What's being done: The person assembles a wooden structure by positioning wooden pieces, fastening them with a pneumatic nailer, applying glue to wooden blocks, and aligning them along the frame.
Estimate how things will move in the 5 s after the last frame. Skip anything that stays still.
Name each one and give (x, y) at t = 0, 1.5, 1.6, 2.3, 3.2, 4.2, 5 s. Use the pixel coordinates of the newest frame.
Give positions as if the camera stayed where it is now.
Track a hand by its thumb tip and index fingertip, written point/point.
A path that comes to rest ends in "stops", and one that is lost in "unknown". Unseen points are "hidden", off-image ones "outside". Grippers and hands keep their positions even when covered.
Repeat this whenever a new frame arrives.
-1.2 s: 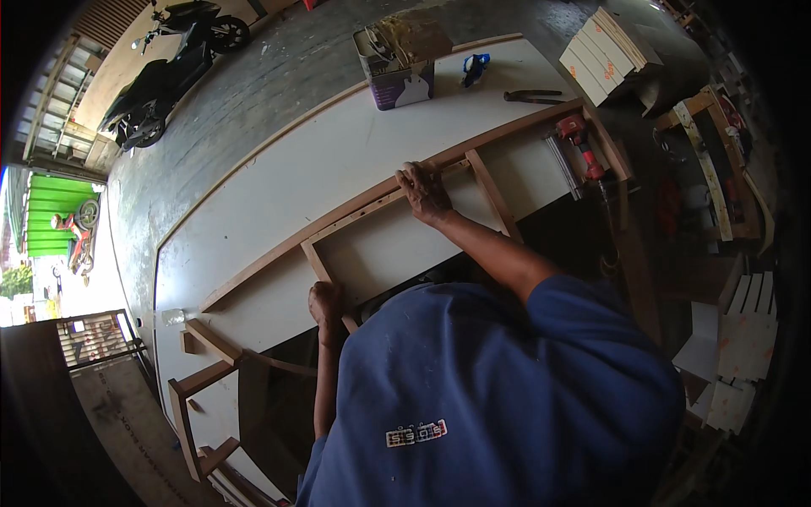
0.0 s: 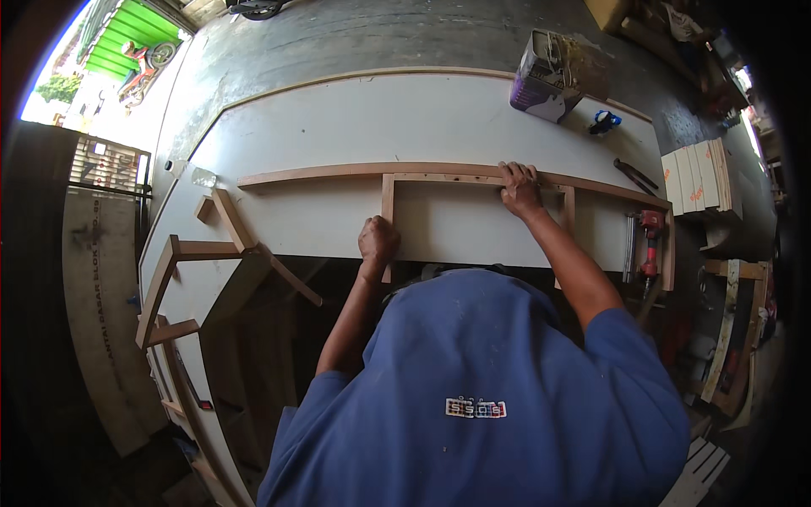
short wooden block: (387, 226) (423, 260) (426, 256) (457, 206) (448, 221) (457, 220) (450, 216)
blue and white glue pouch: (604, 123) (614, 150) (618, 153) (558, 218) (520, 206) (529, 198) (527, 197)
left hand: (389, 226)/(384, 231) (432, 271)/(417, 274) (433, 267)/(418, 270) (461, 226)/(447, 211) (451, 237)/(441, 217) (456, 235)/(448, 216) (454, 231)/(441, 213)
right hand: (508, 190)/(501, 165) (609, 150)/(610, 145) (614, 148)/(614, 144) (549, 198)/(528, 187) (493, 212)/(495, 199) (501, 202)/(500, 190) (506, 197)/(506, 188)

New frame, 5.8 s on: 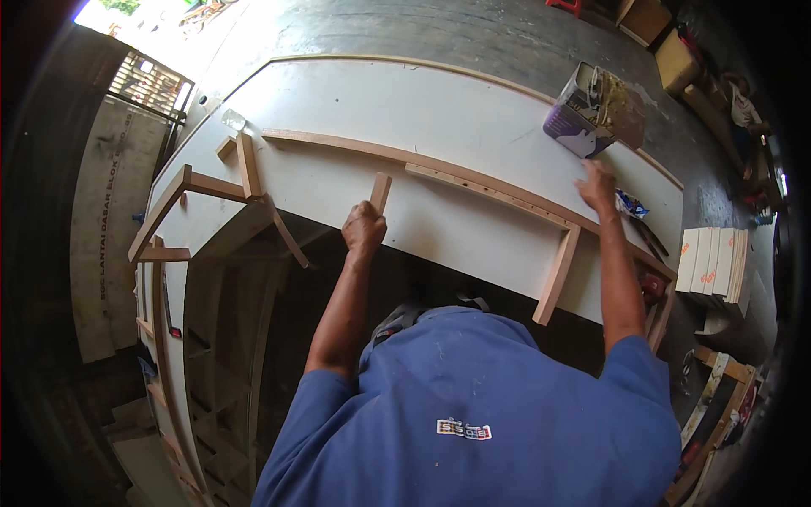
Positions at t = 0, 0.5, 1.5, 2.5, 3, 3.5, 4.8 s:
short wooden block: (375, 207) (390, 201) (395, 206) (394, 210) (391, 213) (373, 216) (407, 216)
red pneumatic nailer: (650, 289) (650, 289) (650, 289) (650, 289) (650, 289) (639, 295) (437, 142)
left hand: (379, 219)/(369, 216) (391, 209)/(386, 204) (401, 206)/(393, 199) (403, 200)/(395, 193) (407, 183)/(399, 181) (399, 178)/(386, 176) (421, 197)/(407, 180)
right hand: (576, 180)/(581, 164) (439, 184)/(446, 160) (429, 185)/(438, 159) (432, 188)/(437, 158) (430, 189)/(442, 153) (636, 292)/(643, 293) (467, 169)/(480, 174)

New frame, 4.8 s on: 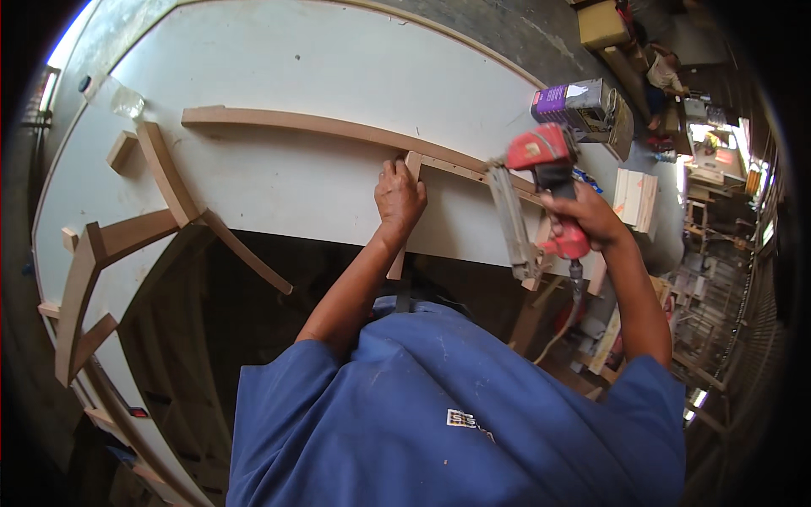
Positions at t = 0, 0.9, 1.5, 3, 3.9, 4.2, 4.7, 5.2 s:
short wooden block: (405, 209) (418, 197) (420, 195) (424, 197) (425, 196) (421, 192) (418, 206) (404, 213)
red pneumatic nailer: (545, 184) (454, 130) (454, 129) (454, 125) (452, 121) (451, 123) (492, 150) (487, 204)
left hand: (420, 185)/(401, 166) (429, 189)/(409, 167) (430, 190)/(410, 164) (432, 191)/(419, 178) (431, 190)/(420, 178) (431, 187)/(419, 176) (433, 181)/(417, 168) (395, 170)/(386, 120)
right hand: (547, 202)/(548, 201) (465, 135)/(474, 147) (465, 133)/(471, 148) (466, 138)/(477, 142) (463, 136)/(476, 141) (462, 138)/(473, 141) (500, 180)/(502, 172) (493, 221)/(490, 188)

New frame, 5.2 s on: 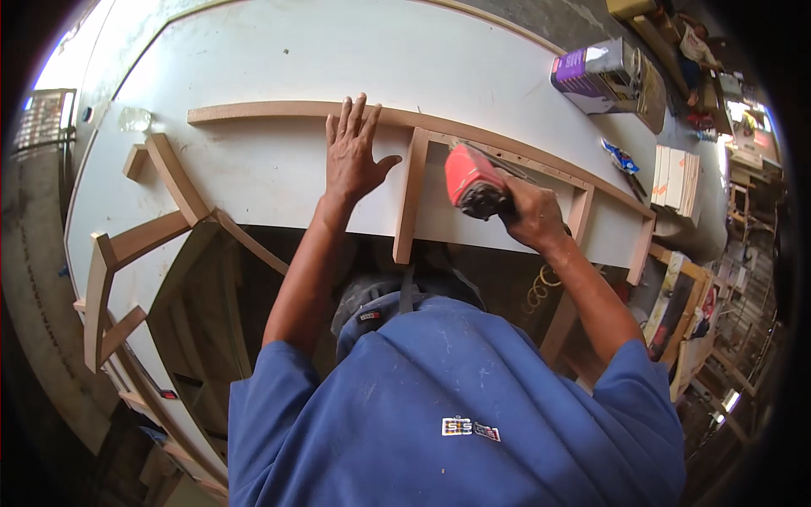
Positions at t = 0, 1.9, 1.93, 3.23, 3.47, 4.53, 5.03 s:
red pneumatic nailer: (484, 185) (455, 180) (458, 179) (452, 185) (523, 236) (609, 231) (604, 221)
left hand: (396, 154)/(377, 103) (418, 149)/(394, 102) (418, 149)/(393, 102) (409, 146)/(386, 103) (407, 145)/(382, 100) (507, 192)/(510, 154) (503, 175)/(506, 147)
right hand: (504, 203)/(497, 167) (480, 190)/(469, 164) (481, 190)/(472, 164) (480, 199)/(475, 175) (520, 265)/(530, 234) (609, 231)/(605, 229) (606, 224)/(615, 223)

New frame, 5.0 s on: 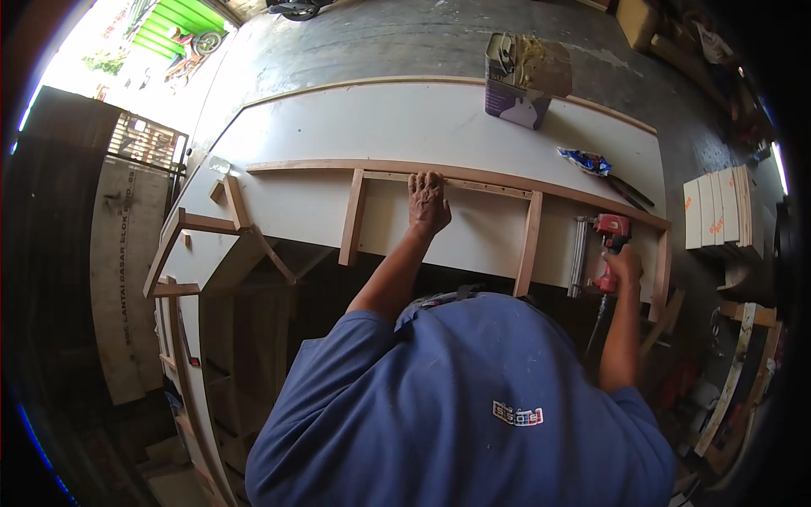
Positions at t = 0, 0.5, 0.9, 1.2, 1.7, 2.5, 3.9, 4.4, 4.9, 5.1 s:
pale knotted wooden strip: (449, 183) (456, 186) (456, 186) (454, 194) (453, 208) (347, 184) (328, 167) (333, 165) (328, 164) (317, 166)
left hand: (447, 200)/(439, 174) (453, 197)/(445, 173) (413, 168)/(398, 163) (416, 174)/(398, 165) (424, 173)/(402, 158) (281, 175)/(278, 179) (317, 176)/(312, 161) (323, 175)/(316, 160) (329, 169)/(322, 155) (320, 169)/(311, 151)
right hand: (607, 250)/(621, 250) (494, 203)/(488, 187) (484, 195)/(482, 187) (483, 205)/(481, 200) (484, 220)/(477, 212) (383, 194)/(372, 184) (368, 239)/(384, 232) (377, 235)/(392, 227) (385, 233)/(399, 222) (377, 232)/(399, 222)

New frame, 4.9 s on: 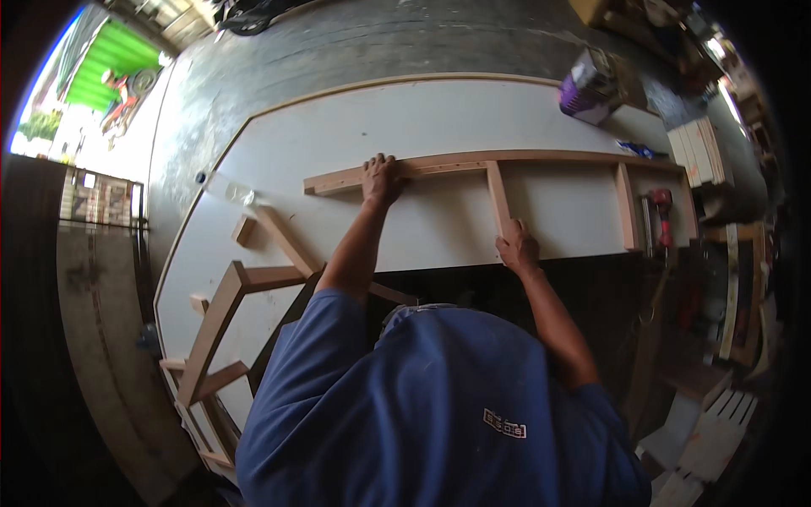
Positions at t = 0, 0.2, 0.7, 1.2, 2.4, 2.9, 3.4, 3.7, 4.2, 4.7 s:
blue and white glue pouch: (640, 150) (640, 150) (640, 150) (640, 150) (640, 150) (605, 140) (633, 117) (664, 161) (646, 215) (623, 254)
short wooden block: (286, 240) (286, 240) (286, 240) (286, 240) (279, 232) (480, 214) (528, 250) (551, 249) (572, 255) (565, 296)
left hand: (406, 180)/(393, 164) (397, 181)/(381, 159) (361, 279)/(348, 289) (387, 294)/(389, 296) (272, 217)/(258, 218) (452, 196)/(437, 192) (488, 232)/(482, 230) (517, 225)/(503, 219) (554, 249)/(536, 228) (551, 275)/(540, 254)
right hand: (497, 237)/(508, 222) (493, 238)/(510, 223) (464, 228)/(468, 214) (452, 276)/(448, 265) (595, 224)/(597, 220) (615, 147)/(617, 131) (633, 121)/(633, 118) (674, 151)/(663, 141) (645, 220)/(625, 209) (619, 271)/(609, 253)

